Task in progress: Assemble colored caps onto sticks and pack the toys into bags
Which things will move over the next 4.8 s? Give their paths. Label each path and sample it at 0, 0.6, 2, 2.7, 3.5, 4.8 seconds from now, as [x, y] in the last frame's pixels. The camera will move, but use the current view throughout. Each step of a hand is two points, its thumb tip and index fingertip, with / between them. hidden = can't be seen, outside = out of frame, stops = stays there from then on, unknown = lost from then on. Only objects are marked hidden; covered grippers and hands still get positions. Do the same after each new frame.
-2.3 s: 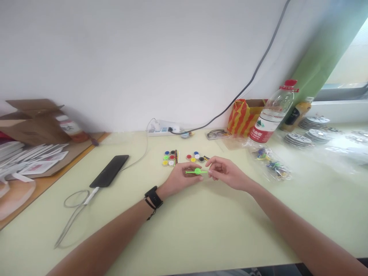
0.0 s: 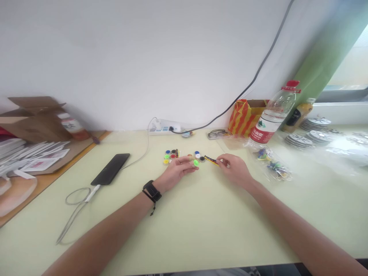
green cap-and-stick spinner: [196, 163] [190, 158] [188, 159] [188, 156] [201, 168] [222, 162]
yellow cap: [194, 159] [194, 159] [194, 159] [194, 159] hidden [201, 175]
yellow stick: [212, 161] [211, 162] [214, 163] [208, 166] [209, 171] [210, 169]
left hand: [195, 163]/[197, 160] [186, 157]/[187, 161] [186, 156]/[188, 158] [184, 154]/[185, 156] [202, 174]/[198, 173] [203, 181]/[204, 174]
right hand: [219, 161]/[218, 164] [219, 167]/[216, 169] [214, 166]/[210, 166] [209, 170]/[201, 169] [204, 172]/[207, 172] [211, 169]/[209, 173]

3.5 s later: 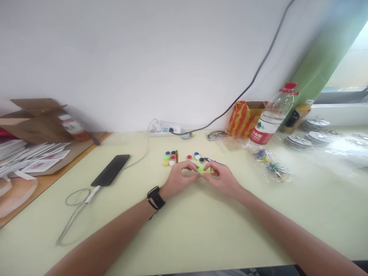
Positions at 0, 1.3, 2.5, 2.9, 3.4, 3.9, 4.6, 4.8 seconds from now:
green cap-and-stick spinner: [201, 169] [221, 163] stops
yellow stick: [208, 172] [209, 171] [206, 177] [202, 179] [202, 178] [199, 176] [200, 174] [200, 177]
left hand: [202, 175]/[198, 174] [203, 182]/[203, 176] [204, 182]/[202, 178] [202, 183]/[200, 181] [200, 178]/[200, 172] [198, 173]/[198, 168] stops
right hand: [203, 173]/[207, 173] [210, 170]/[209, 174] [207, 179]/[207, 179] [206, 180]/[207, 183] [209, 171]/[206, 167] [207, 175]/[218, 147] [203, 177]/[206, 174] [203, 178]/[203, 173]

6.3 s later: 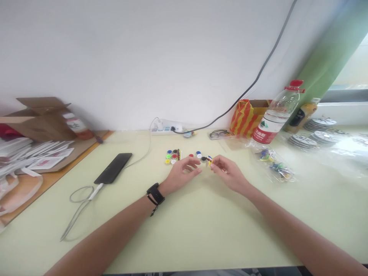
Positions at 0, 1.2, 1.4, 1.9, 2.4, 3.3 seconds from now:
yellow cap: [210, 163] hidden hidden hidden [230, 159] [230, 159]
yellow stick: [210, 165] hidden hidden hidden hidden [231, 161]
red cap: [191, 156] [198, 169] [200, 170] [200, 173] [197, 173] [194, 175]
left hand: [202, 172]/[201, 167] [197, 172]/[202, 170] [199, 173]/[203, 171] [200, 177]/[201, 174] [197, 177]/[203, 175] [198, 181]/[198, 176]
right hand: [209, 168]/[211, 171] [217, 169]/[212, 167] [217, 168]/[213, 167] [219, 166]/[218, 170] [217, 171]/[213, 169] [224, 174]/[214, 172]

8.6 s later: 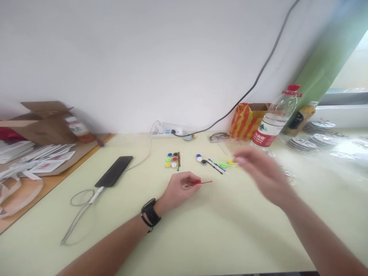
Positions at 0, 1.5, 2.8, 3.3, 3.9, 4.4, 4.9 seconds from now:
red cap: [198, 182] [203, 181] [203, 181] [200, 177] [202, 181] [218, 168] hidden
red stick: [200, 183] [204, 179] [206, 183] [202, 179] [203, 182] [218, 168] [233, 168]
left hand: [202, 186]/[200, 184] [202, 184]/[201, 179] [203, 184]/[203, 180] [200, 181]/[200, 176] [202, 184]/[203, 179] [201, 181]/[203, 178] [204, 184]/[204, 185]

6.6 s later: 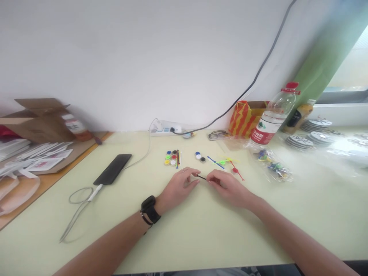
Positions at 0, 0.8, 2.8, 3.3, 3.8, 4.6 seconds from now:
black stick: [203, 178] [204, 179] [214, 173] [213, 173] [217, 159] [212, 174]
black cap: [203, 159] [203, 159] [203, 159] [203, 159] [203, 159] [197, 180]
left hand: [198, 181]/[202, 175] [199, 181]/[199, 183] unknown
right hand: [214, 182]/[210, 186] [217, 181]/[211, 185] [217, 169]/[216, 173] [217, 169]/[215, 172] [218, 170]/[213, 161] [216, 172]/[218, 179]

